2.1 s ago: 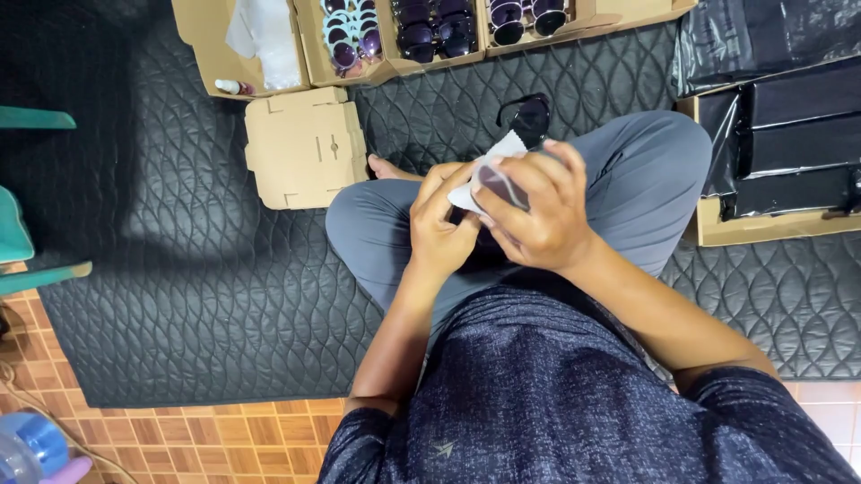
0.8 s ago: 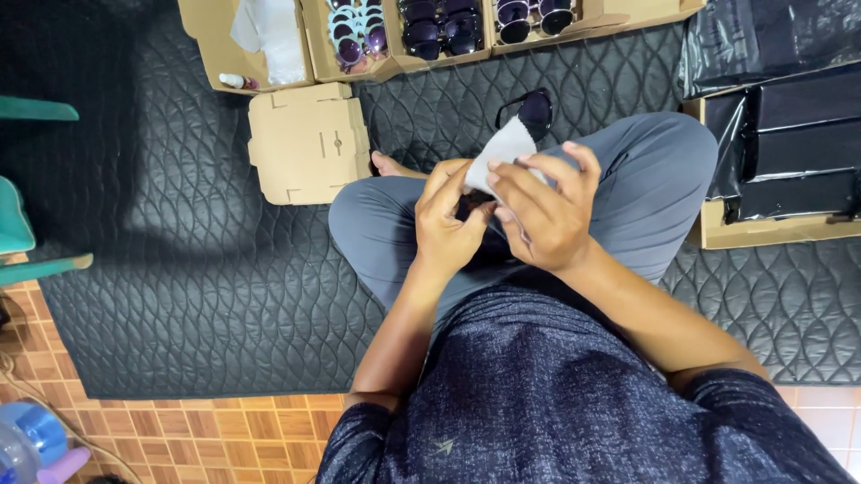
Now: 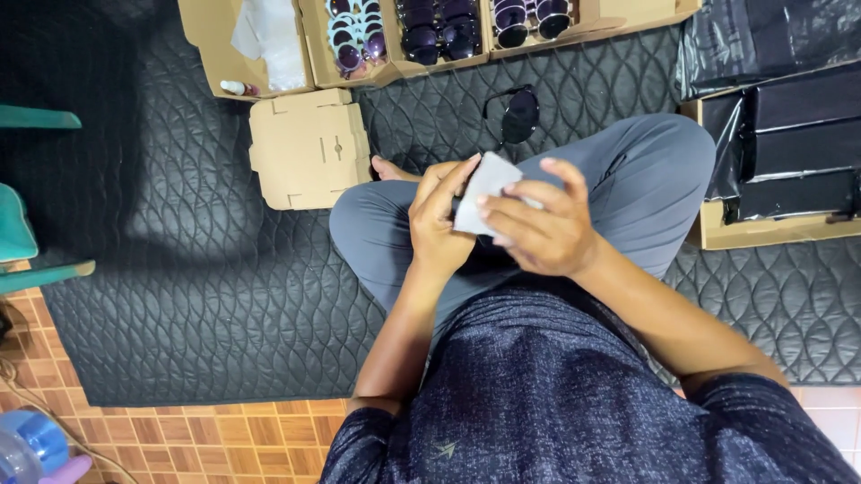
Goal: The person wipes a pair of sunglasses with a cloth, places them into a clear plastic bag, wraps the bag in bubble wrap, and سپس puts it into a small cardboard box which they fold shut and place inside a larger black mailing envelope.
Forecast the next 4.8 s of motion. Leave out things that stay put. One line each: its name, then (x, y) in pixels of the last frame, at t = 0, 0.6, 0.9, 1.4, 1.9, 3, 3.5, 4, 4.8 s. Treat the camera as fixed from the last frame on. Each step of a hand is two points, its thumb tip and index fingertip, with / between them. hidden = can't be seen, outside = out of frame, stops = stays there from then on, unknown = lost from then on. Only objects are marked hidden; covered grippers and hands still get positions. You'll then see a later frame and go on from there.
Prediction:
dark round sunglasses: (495, 161) (493, 154) (495, 149) (493, 148) (491, 143) (481, 148) stops
white cleaning cloth: (487, 194) (484, 180) (493, 195) (501, 180) (505, 185) (497, 177) (501, 170) (486, 169) (495, 170)
left hand: (485, 190)/(474, 157) (490, 185)/(471, 154) (493, 187)/(470, 153) (492, 188)/(469, 154) (490, 198)/(468, 154) (492, 202)/(471, 157) (501, 203)/(470, 155) (507, 208)/(474, 155) (495, 200)/(471, 153)
right hand: (494, 237)/(483, 216) (503, 238)/(486, 171) (494, 195)/(515, 164) (498, 172)/(516, 148) (498, 176)/(505, 165) (486, 165)/(495, 163) (491, 180)/(493, 171) (478, 180)/(488, 158) (481, 199)/(492, 176)

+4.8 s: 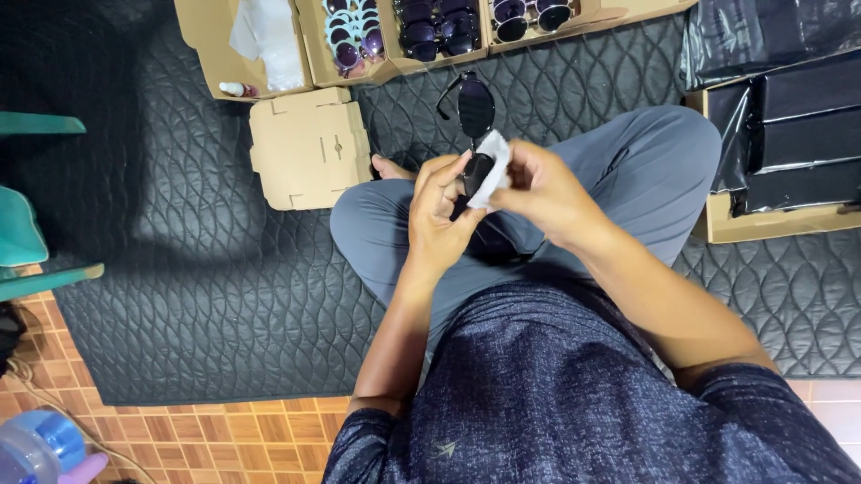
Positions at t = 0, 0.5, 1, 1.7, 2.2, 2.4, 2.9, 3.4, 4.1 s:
right hand: (478, 198)/(489, 174) (472, 201)/(486, 175) (465, 184)/(485, 165) (471, 193)/(482, 176) (468, 170)/(480, 166) (467, 181)/(475, 163) (479, 164)/(483, 162) (476, 167)/(487, 169) (474, 169)/(481, 162)

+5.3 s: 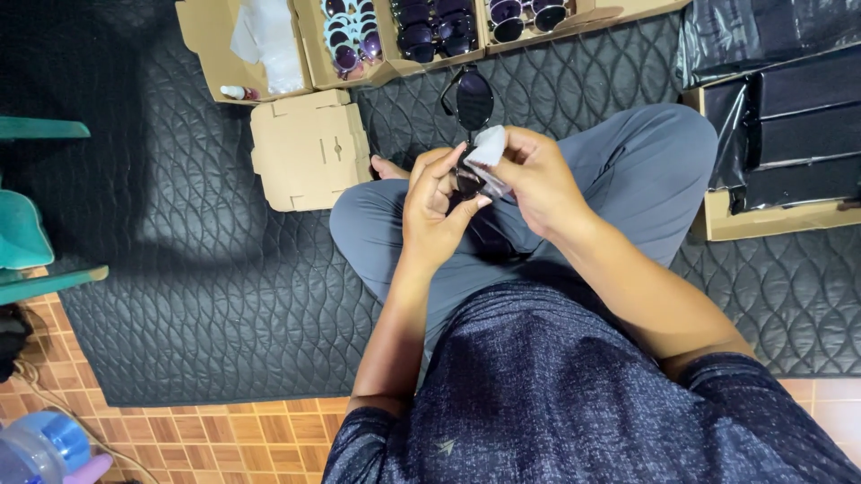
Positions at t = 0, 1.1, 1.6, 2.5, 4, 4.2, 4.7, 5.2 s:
white cleaning cloth: (487, 156) (485, 163) (498, 153) (478, 179) (496, 160) (508, 191) (494, 175) (477, 174)
right hand: (470, 158)/(477, 156) (463, 158)/(477, 153) (487, 148)/(487, 145) (478, 197)/(494, 199) (504, 183)/(486, 168) (521, 197)/(505, 194) (507, 185)/(502, 191) (483, 192)/(474, 183)

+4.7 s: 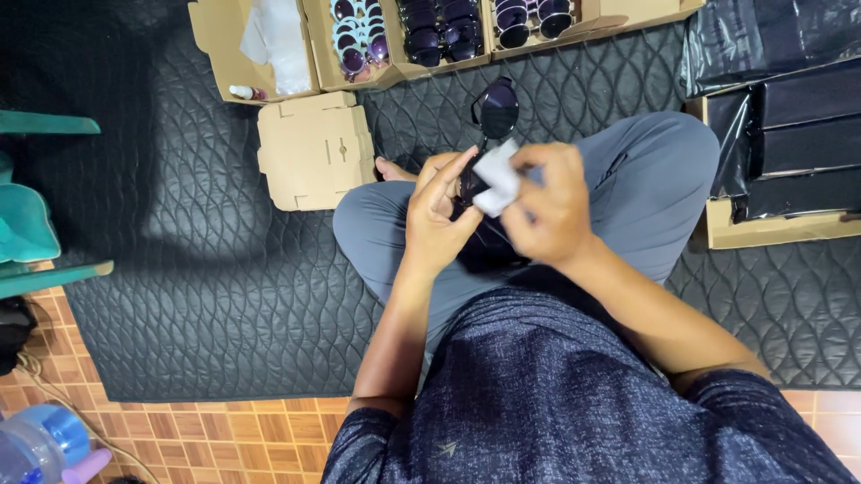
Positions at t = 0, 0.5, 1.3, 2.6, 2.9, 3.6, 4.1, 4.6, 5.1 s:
white cleaning cloth: (496, 177) (479, 176) (554, 165) (499, 172) (496, 168) (561, 129) (497, 168) (504, 158) (501, 172)
right hand: (508, 187)/(503, 193) (485, 194)/(476, 185) (570, 178)/(561, 166) (492, 198)/(494, 190) (492, 195)/(492, 187) (559, 148)/(575, 129) (500, 182)/(498, 185) (515, 172)/(508, 172) (496, 177)/(490, 170)

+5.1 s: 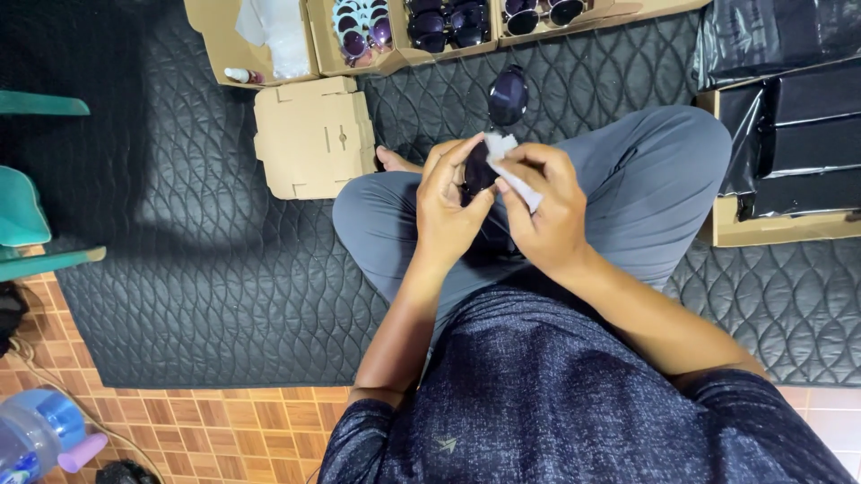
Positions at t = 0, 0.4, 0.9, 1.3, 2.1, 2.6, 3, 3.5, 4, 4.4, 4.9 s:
dark round sunglasses: (492, 134) (490, 136) (498, 155) (496, 165) (493, 149) (484, 135) (485, 136) (480, 135) (475, 133) stops
white cleaning cloth: (510, 167) (494, 162) (483, 195) (482, 197) (477, 193) (508, 152) (479, 186) (479, 154) (475, 161) (541, 124) (471, 143)
left hand: (498, 183)/(478, 133) (490, 188)/(477, 136) (485, 199)/(488, 153) (484, 206)/(491, 165) (479, 195)/(481, 147) (484, 185)/(467, 135) (483, 185)/(472, 139) (485, 182)/(470, 148) (482, 179)/(467, 143) (484, 179)/(455, 134) (484, 185)/(468, 156)
right hand: (504, 172)/(498, 165) (491, 189)/(488, 168) (498, 202)/(481, 197) (509, 190)/(476, 193) (487, 210)/(473, 199) (515, 174)/(508, 169) (480, 190)/(483, 189) (482, 187)/(474, 163) (477, 199)/(468, 170) (559, 138)/(543, 142) (466, 190)/(464, 147)

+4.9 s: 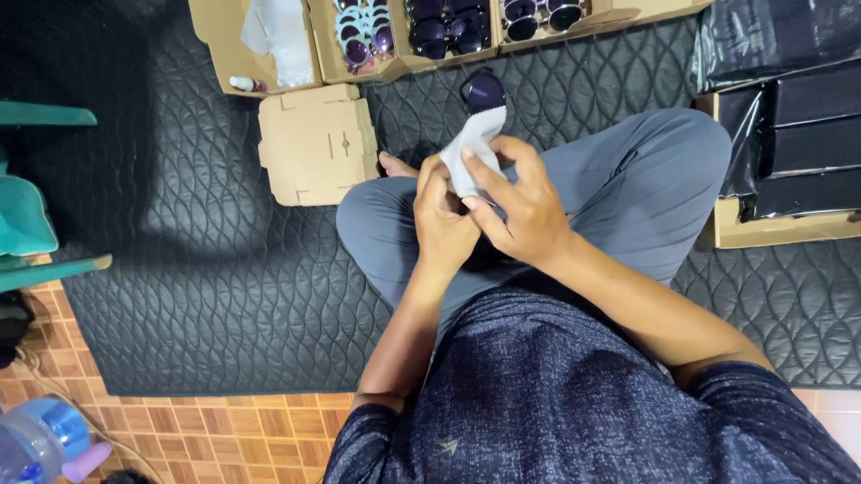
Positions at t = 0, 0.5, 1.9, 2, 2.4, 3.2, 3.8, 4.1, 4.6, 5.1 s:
dark round sunglasses: (472, 137) (473, 143) (498, 169) (500, 165) (500, 163) (498, 163) (503, 162) (506, 167) (502, 169) (494, 166)
white cleaning cloth: (472, 149) (558, 118) (512, 137) (514, 131) (512, 134) (512, 133) (532, 127) (532, 131) (520, 128) (509, 144)
left hand: (485, 190)/(469, 162) (485, 191)/(458, 148) (500, 211)/(488, 170) (499, 210)/(487, 169) (497, 209)/(488, 168) (497, 210)/(488, 168) (500, 209)/(492, 169) (504, 212)/(496, 171) (499, 209)/(491, 170) (490, 210)/(478, 169)
right hand: (468, 195)/(466, 153) (590, 114)/(573, 104) (507, 150)/(531, 96) (507, 136)/(530, 90) (508, 140)/(530, 94) (509, 135)/(527, 93) (535, 128)/(549, 95) (536, 129)/(549, 101) (527, 120)/(527, 114) (498, 157)/(516, 132)

